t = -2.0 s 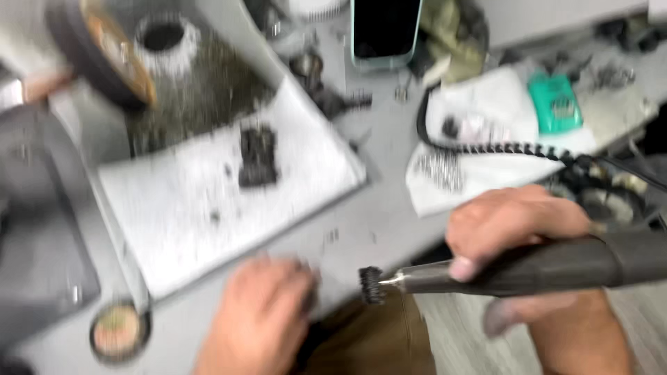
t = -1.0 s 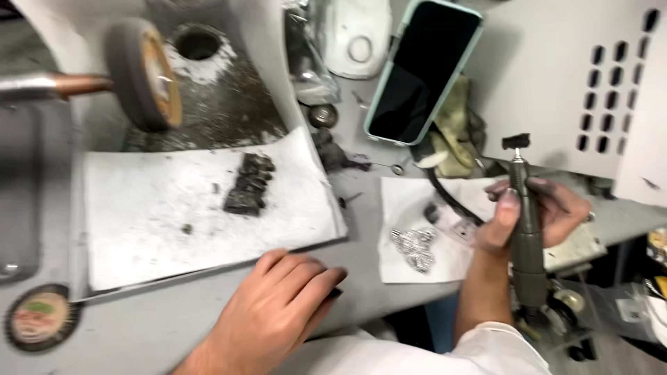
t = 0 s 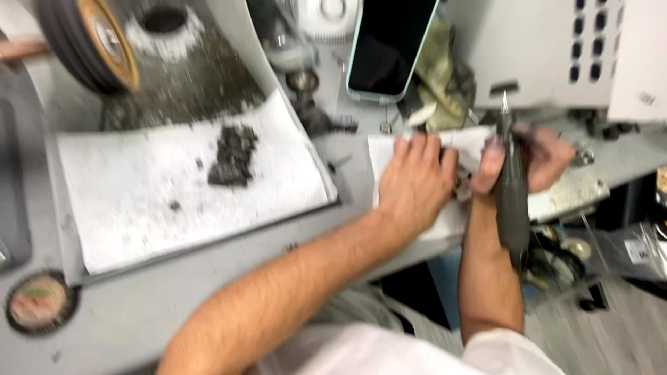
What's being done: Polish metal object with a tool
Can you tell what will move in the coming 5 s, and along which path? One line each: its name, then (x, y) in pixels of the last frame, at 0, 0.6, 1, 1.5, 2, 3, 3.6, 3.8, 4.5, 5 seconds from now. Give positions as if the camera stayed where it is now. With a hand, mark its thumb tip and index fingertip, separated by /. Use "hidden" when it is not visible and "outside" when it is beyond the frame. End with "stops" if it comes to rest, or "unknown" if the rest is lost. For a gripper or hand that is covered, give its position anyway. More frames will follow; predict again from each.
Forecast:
dark gray rotary handpiece: (511, 182) (512, 180) (500, 212) (498, 245) (463, 244) (458, 250) (454, 250) (454, 250) (450, 242) (449, 243)
pink polishing compound stick: (462, 182) (452, 164) (433, 157) (416, 159) (405, 161) (471, 174) (467, 174) stops
left hand: (444, 170)/(444, 159) (446, 183)/(437, 138) (414, 159)/(425, 139) (399, 185)/(411, 149) (395, 164)/(408, 149) (423, 177)/(434, 153) (424, 178)/(433, 157) (423, 178)/(432, 157) (427, 176)/(433, 154) (428, 176)/(433, 152)
right hand: (501, 148)/(526, 134) (494, 140)/(518, 119) (475, 170)/(512, 167) (477, 208)/(510, 197) (436, 208)/(465, 203) (450, 204)/(470, 212) (442, 204)/(463, 210) (443, 204)/(465, 210) (446, 201)/(467, 202) (447, 201)/(467, 203)

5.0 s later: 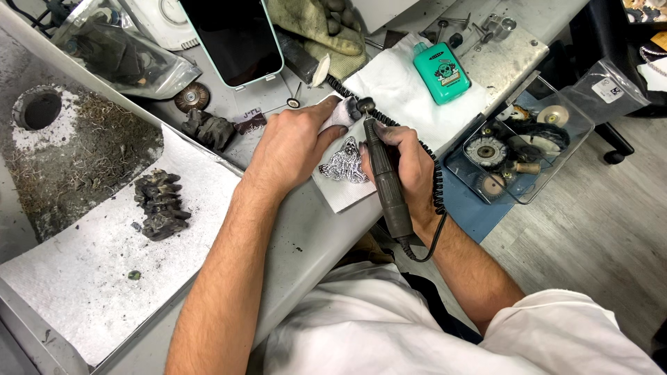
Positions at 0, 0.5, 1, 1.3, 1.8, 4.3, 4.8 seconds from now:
dark gray rotary handpiece: (387, 182) (408, 182) (417, 183) (416, 182) (391, 181) hidden hidden
left hand: (341, 129)/(337, 104) (340, 135)/(341, 108) (338, 137)/(342, 110) (338, 136)/(342, 109) (342, 135)/(343, 109) outside outside
right hand: (367, 144)/(383, 137) (379, 150)/(398, 146) (379, 151)/(396, 146) (378, 151)/(396, 148) (369, 144)/(390, 140) unknown

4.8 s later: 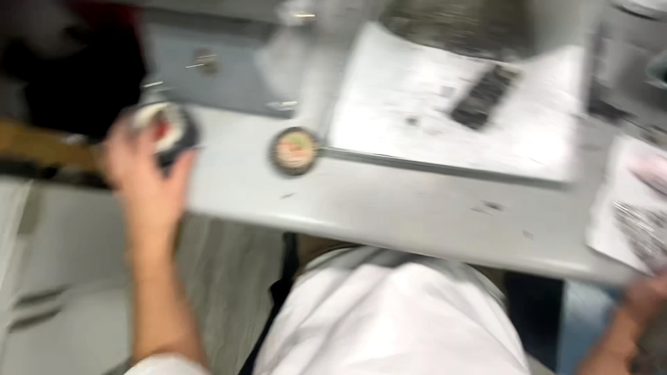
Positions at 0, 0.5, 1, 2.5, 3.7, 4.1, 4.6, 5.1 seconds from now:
dark gray rotary handpiece: hidden outside outside (643, 214) (607, 63) (605, 57) (632, 44) (625, 43)
ornate silver pendant: (641, 229) (641, 229) (661, 239) (497, 151) (441, 125) (227, 69) (283, 98) (497, 70)
left hand: (193, 150)/(158, 122) (461, 215)/(451, 176) (654, 255)/outside (504, 158)/(510, 155) (431, 116)/(446, 89) (231, 73)/(226, 51) (289, 100)/(290, 71) (509, 67)/(525, 36)

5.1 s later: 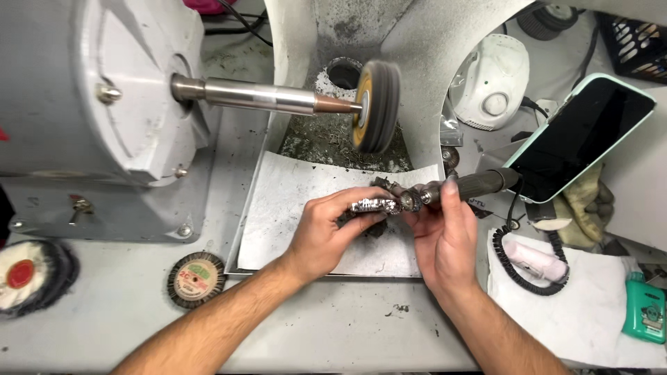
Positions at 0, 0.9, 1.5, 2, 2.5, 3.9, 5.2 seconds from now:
dark gray rotary handpiece: (462, 187) (449, 201) (450, 198) (457, 212) (462, 237) (455, 227) (450, 198)
ornate silver pendant: (374, 206) (358, 206) (357, 204) (360, 204) (359, 201) (354, 199) (365, 220)
left hand: (380, 211)/(386, 187) (366, 217)/(370, 195) (359, 216)/(359, 195) (361, 212)/(362, 192) (371, 207)/(375, 195) (367, 205)/(373, 194) (374, 228)/(375, 202)
right hand: (452, 183)/(425, 188) (435, 205)/(428, 187) (432, 202)/(427, 183) (427, 205)/(429, 184) (413, 209)/(427, 194) (406, 206)/(416, 190) (457, 202)/(432, 190)

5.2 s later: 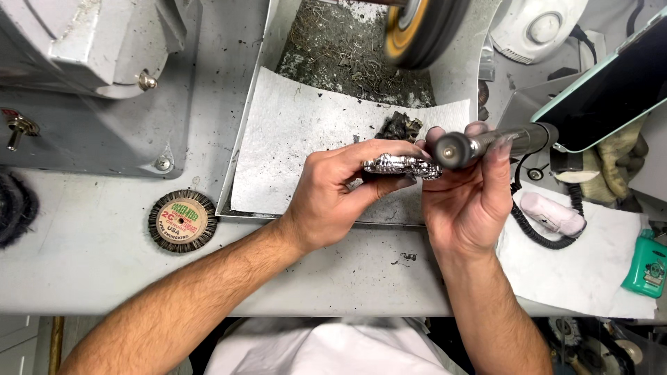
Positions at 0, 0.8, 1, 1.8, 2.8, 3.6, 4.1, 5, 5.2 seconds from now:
dark gray rotary handpiece: (498, 144) (510, 149) (514, 148) (518, 153) (560, 242) (506, 253) (544, 236) (500, 219) (498, 212)
ornate silver pendant: (401, 167) (396, 169) (393, 166) (393, 165) (410, 198) (391, 195) (396, 190) (385, 195) (390, 192)
left hand: (410, 176)/(417, 144) (406, 180)/(415, 148) (404, 177)/(412, 145) (403, 176)/(410, 144) (404, 204)/(423, 207) (359, 141)/(420, 203) (402, 211)/(399, 187) (404, 217)/(385, 182) (400, 212)/(384, 177)
right hand: (507, 149)/(475, 133) (490, 154)/(468, 148) (487, 153)/(468, 146) (484, 151)/(469, 146) (502, 200)/(533, 172) (414, 208)/(470, 179) (508, 190)/(508, 154) (478, 218)/(477, 203) (478, 211)/(471, 200)

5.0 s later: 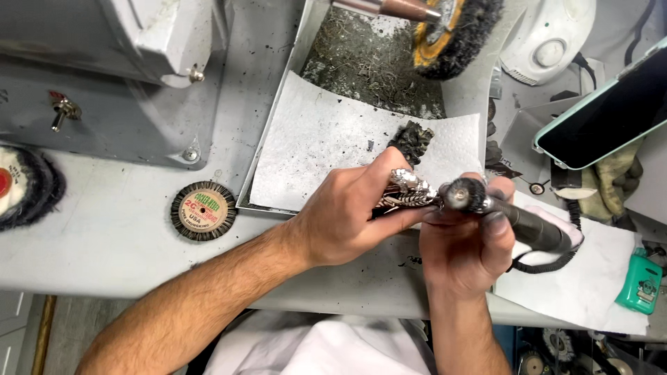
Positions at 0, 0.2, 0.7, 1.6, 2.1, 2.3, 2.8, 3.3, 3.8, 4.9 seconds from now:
dark gray rotary handpiece: (513, 219) (511, 213) (519, 225) (518, 225) (517, 224) (517, 220) (501, 268) (504, 275) (501, 272) (498, 269)
ornate silver pendant: (406, 191) (410, 189) (406, 189) (407, 190) (404, 187) (404, 186) (408, 180) (404, 178) stops
left hand: (424, 212)/(407, 179) (419, 208)/(406, 175) (422, 211)/(406, 181) (424, 210)/(407, 185) (420, 205)/(405, 183) (422, 205)/(405, 182) (433, 206)/(438, 172) (426, 209)/(433, 172) (424, 205)/(431, 167) (423, 202)/(429, 166)
right hand: (493, 217)/(491, 204) (492, 211)/(485, 202) (487, 222)/(489, 209) (476, 219)/(478, 204) (470, 217)/(475, 202) (476, 215)/(476, 200) (456, 204)/(490, 209) (446, 211)/(475, 213) (442, 208)/(472, 210) (441, 205)/(470, 207)

